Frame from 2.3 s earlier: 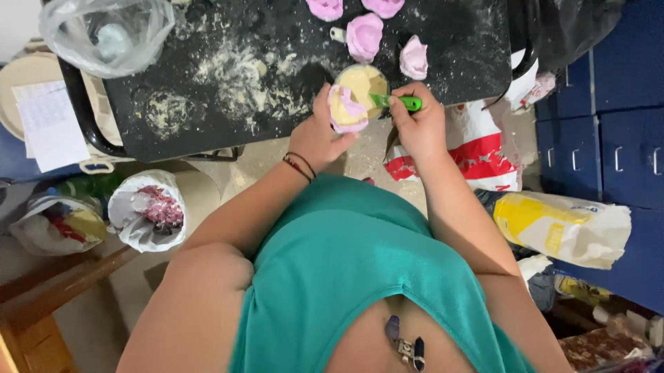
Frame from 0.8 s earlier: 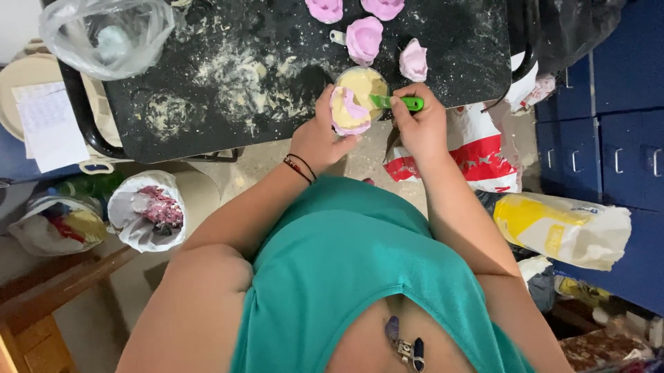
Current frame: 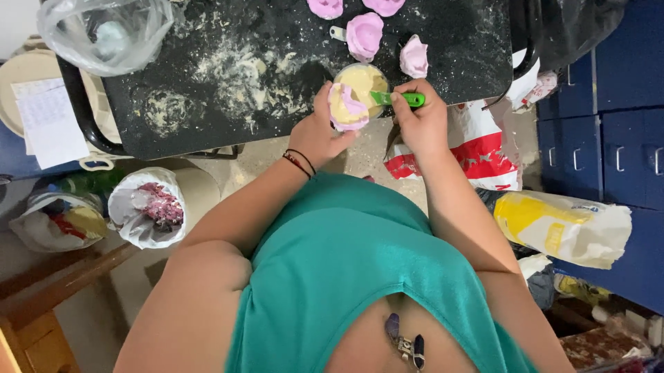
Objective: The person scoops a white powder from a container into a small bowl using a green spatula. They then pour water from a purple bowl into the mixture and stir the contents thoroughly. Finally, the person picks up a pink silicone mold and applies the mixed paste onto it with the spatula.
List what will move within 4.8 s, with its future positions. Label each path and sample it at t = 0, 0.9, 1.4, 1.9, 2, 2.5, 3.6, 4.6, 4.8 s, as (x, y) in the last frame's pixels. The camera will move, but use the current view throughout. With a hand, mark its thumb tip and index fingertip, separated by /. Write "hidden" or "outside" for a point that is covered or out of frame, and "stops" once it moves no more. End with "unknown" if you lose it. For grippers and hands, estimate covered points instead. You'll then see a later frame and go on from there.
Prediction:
pink silicone mold coated with paste: (348, 107) (345, 104) (347, 107) (349, 110) (346, 104) (348, 109) (348, 107) (345, 106) (331, 97)
left hand: (353, 132)/(327, 85) (353, 133)/(325, 84) (353, 133)/(326, 83) (353, 133)/(328, 83) (354, 134)/(327, 84) (353, 132)/(327, 84) (353, 132)/(328, 81) (353, 131)/(327, 75) (344, 127)/(315, 69)

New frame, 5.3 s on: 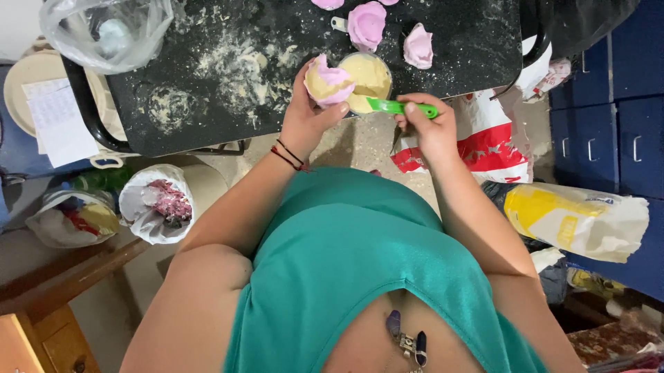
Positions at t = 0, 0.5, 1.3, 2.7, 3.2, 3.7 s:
green spatula: (394, 107) (418, 90) (415, 117) (419, 109) (383, 105) (389, 115)
pink silicone mold coated with paste: (328, 82) (337, 79) (361, 90) (358, 86) (324, 79) (321, 78)
left hand: (344, 107)/(315, 62) (349, 107)/(311, 50) (367, 121)/(342, 58) (365, 119)/(338, 55) (340, 104)/(308, 57) (338, 101)/(306, 57)
right hand: (406, 106)/(398, 100) (442, 92)/(435, 87) (424, 127)/(427, 115) (432, 119)/(435, 106) (383, 112)/(380, 98) (407, 114)/(398, 111)

